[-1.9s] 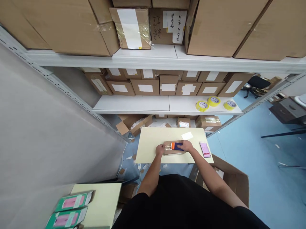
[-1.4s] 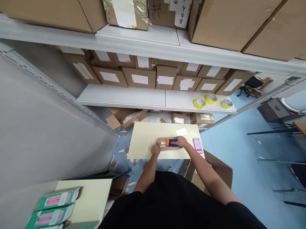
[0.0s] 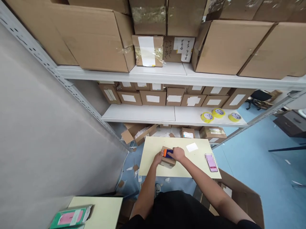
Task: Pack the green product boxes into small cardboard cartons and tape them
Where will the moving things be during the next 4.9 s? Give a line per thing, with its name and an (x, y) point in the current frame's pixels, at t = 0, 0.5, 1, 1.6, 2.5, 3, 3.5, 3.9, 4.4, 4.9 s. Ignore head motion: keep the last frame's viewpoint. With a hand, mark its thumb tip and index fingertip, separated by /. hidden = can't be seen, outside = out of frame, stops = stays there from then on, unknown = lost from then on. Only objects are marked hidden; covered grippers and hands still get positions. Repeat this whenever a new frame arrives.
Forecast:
small cardboard carton: hidden (179, 157) (169, 156) (173, 162) (184, 162) (172, 158) stops
orange and blue tape dispenser: (168, 153) (198, 160) (178, 156) (172, 157) (211, 169) (183, 158) (174, 155) (184, 157) (194, 160) (196, 162)
right hand: (168, 153)/(173, 153) (197, 159)/(203, 161) (178, 154)/(183, 158) (171, 157)/(176, 155) (209, 169)/(215, 170) (183, 157)/(188, 159) (173, 154)/(178, 153) (185, 156)/(190, 155) (193, 159)/(198, 158) (197, 167)/(197, 166)

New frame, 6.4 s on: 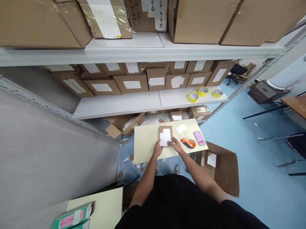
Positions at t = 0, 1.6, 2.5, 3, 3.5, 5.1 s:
white shipping label: (181, 128) hidden (185, 128) (186, 129) (186, 128) (197, 127)

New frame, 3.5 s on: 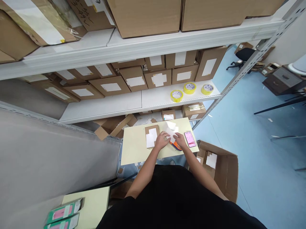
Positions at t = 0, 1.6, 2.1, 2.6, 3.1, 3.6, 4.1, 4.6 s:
white shipping label: (170, 132) (177, 132) (161, 135) (142, 135) (127, 129) (124, 130) (136, 132) (147, 134)
right hand: (173, 135)/(172, 137) (183, 131)/(185, 131) (166, 131)/(169, 131) (148, 131)/(151, 130) (141, 134)/(145, 130) (135, 140)/(137, 140) (141, 138)/(143, 139) (146, 139)/(148, 140)

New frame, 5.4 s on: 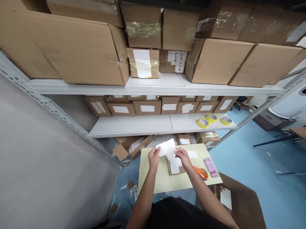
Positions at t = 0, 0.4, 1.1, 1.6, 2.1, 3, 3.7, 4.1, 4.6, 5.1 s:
white shipping label: (171, 150) (152, 145) (163, 149) (171, 151) (180, 160) (177, 164) stops
white label backing paper: (163, 149) (129, 154) (119, 159) hidden hidden hidden hidden hidden hidden hidden
left hand: (159, 147)/(160, 150) (128, 153)/(129, 155) (122, 165)/(122, 166) (170, 161)/(167, 159) (179, 166)/(177, 166) (177, 169)/(178, 168) stops
right hand: (175, 151)/(177, 153) (156, 147)/(159, 148) (135, 150)/(136, 153) (174, 158)/(175, 159) unknown

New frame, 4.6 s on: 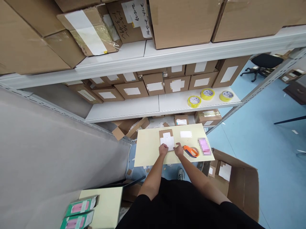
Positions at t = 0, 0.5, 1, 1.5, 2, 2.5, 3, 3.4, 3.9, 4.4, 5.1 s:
small cardboard carton: (167, 140) (167, 140) (167, 140) (167, 140) (167, 140) (163, 140) (159, 141) (168, 136) (212, 149) (246, 187) (236, 194)
left hand: (167, 149)/(167, 147) (167, 149)/(167, 148) (167, 149)/(168, 148) (168, 148)/(165, 146) (172, 149)/(168, 141) (163, 149)/(162, 142) unknown
right hand: (175, 148)/(176, 144) (175, 148)/(176, 145) (175, 148)/(177, 145) (174, 147)/(178, 146) (174, 147)/(174, 146) (169, 147)/(169, 148) (156, 145)/(159, 142) (165, 143)/(169, 139) (217, 166)/(221, 162) outside (296, 203)/(302, 199)

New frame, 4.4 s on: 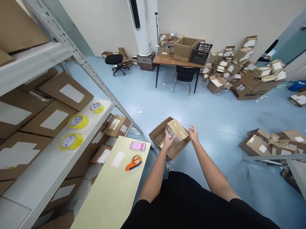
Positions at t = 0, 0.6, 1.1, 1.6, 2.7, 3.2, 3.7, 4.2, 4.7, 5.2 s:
small cardboard carton: (177, 131) (181, 138) (184, 144) (184, 144) (184, 144) (184, 144) (184, 144) hidden hidden hidden
orange and blue tape dispenser: (134, 163) (134, 163) (134, 163) (134, 163) (113, 189) (92, 216) outside outside (58, 198) (50, 173)
left hand: (175, 135)/(166, 129) (162, 136)/(157, 131) (116, 171)/(110, 166) (92, 207)/(84, 204) (108, 204)/(105, 199) outside outside outside outside outside
right hand: (187, 129)/(189, 125) (174, 126)/(175, 120) (127, 157)/(126, 149) (115, 178)/(111, 169) unknown

